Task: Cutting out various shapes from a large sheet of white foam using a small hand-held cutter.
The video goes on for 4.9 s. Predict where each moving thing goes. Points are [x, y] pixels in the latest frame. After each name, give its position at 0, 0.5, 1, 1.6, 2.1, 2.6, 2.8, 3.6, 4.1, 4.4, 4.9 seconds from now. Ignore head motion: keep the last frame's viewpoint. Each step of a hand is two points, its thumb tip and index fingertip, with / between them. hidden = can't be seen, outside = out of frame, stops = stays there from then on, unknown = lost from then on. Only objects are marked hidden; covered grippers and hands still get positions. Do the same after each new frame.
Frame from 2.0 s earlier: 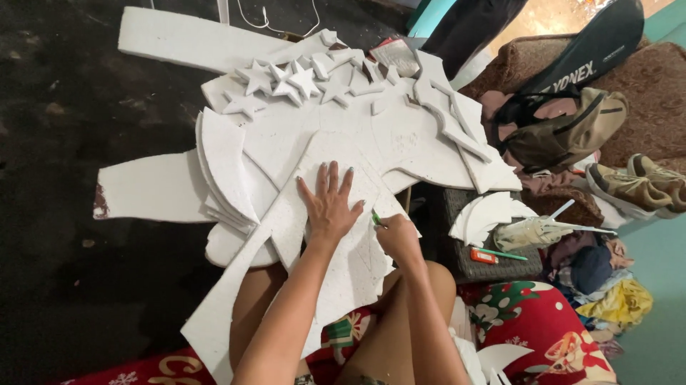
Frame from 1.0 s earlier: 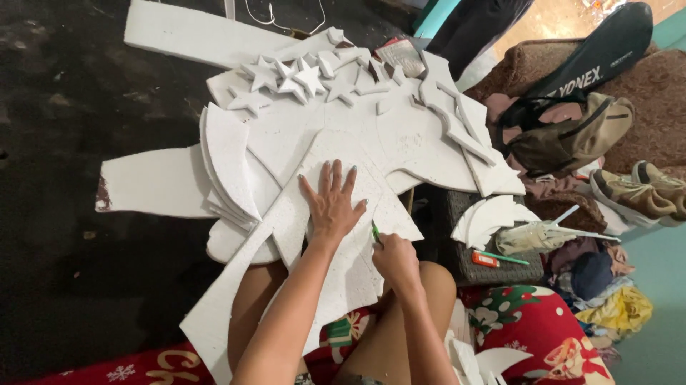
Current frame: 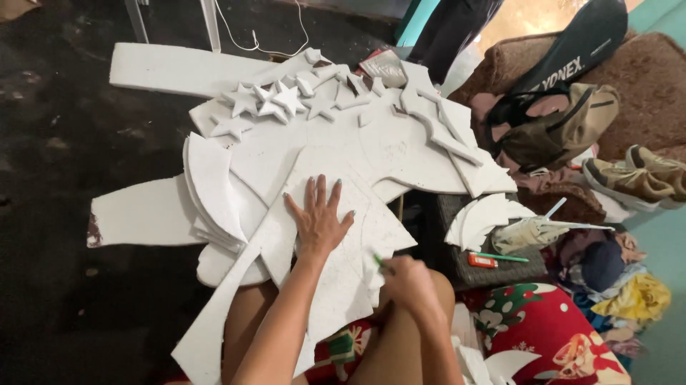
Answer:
green hand-held cutter: [379, 261] [376, 218] [375, 217] [373, 211] [373, 216] [369, 221] [368, 228] [356, 204] [356, 188] [357, 182] [356, 175]
left hand: [350, 212]/[338, 184] [349, 212]/[337, 184] [350, 212]/[338, 184] [351, 214]/[339, 185] [352, 214]/[339, 185] [352, 213]/[339, 183] [351, 214]/[339, 184] [335, 202]/[336, 181] [334, 200]/[334, 183] stops
right hand: [387, 275]/[383, 269] [376, 230]/[379, 222] [375, 230]/[377, 231] [375, 223]/[376, 227] [375, 229]/[376, 232] [369, 235]/[376, 238] [370, 242]/[373, 245] [356, 217]/[358, 207] [356, 199]/[357, 196] [362, 192]/[360, 194] [365, 180]/[366, 185]

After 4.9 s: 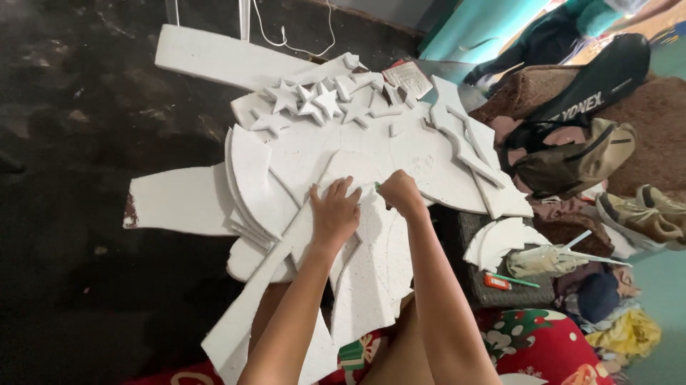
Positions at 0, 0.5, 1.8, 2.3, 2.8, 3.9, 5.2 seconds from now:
green hand-held cutter: [379, 187] [380, 191] [380, 200] [378, 203] [378, 209] [376, 219] [367, 233]
right hand: [389, 193]/[388, 198] [392, 197]/[389, 203] [387, 211]/[383, 213] [386, 215]/[381, 214] [387, 222]/[382, 220] [378, 232]/[378, 234] [366, 250]/[370, 251]

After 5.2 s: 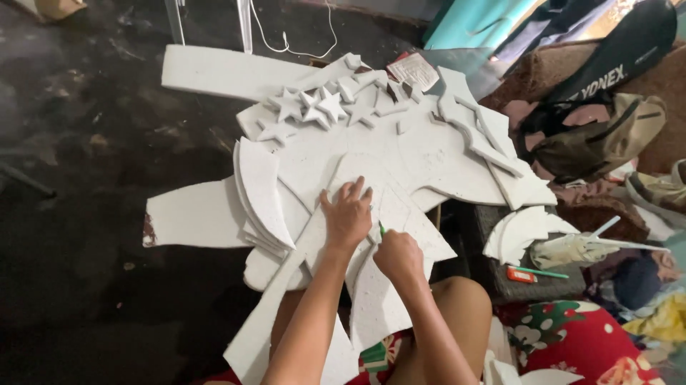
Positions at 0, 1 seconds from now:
green hand-held cutter: [383, 232] [461, 304]
left hand: [365, 207]/[370, 193] [349, 217]/[357, 188]
right hand: [383, 249]/[387, 250] [469, 325]/[461, 318]

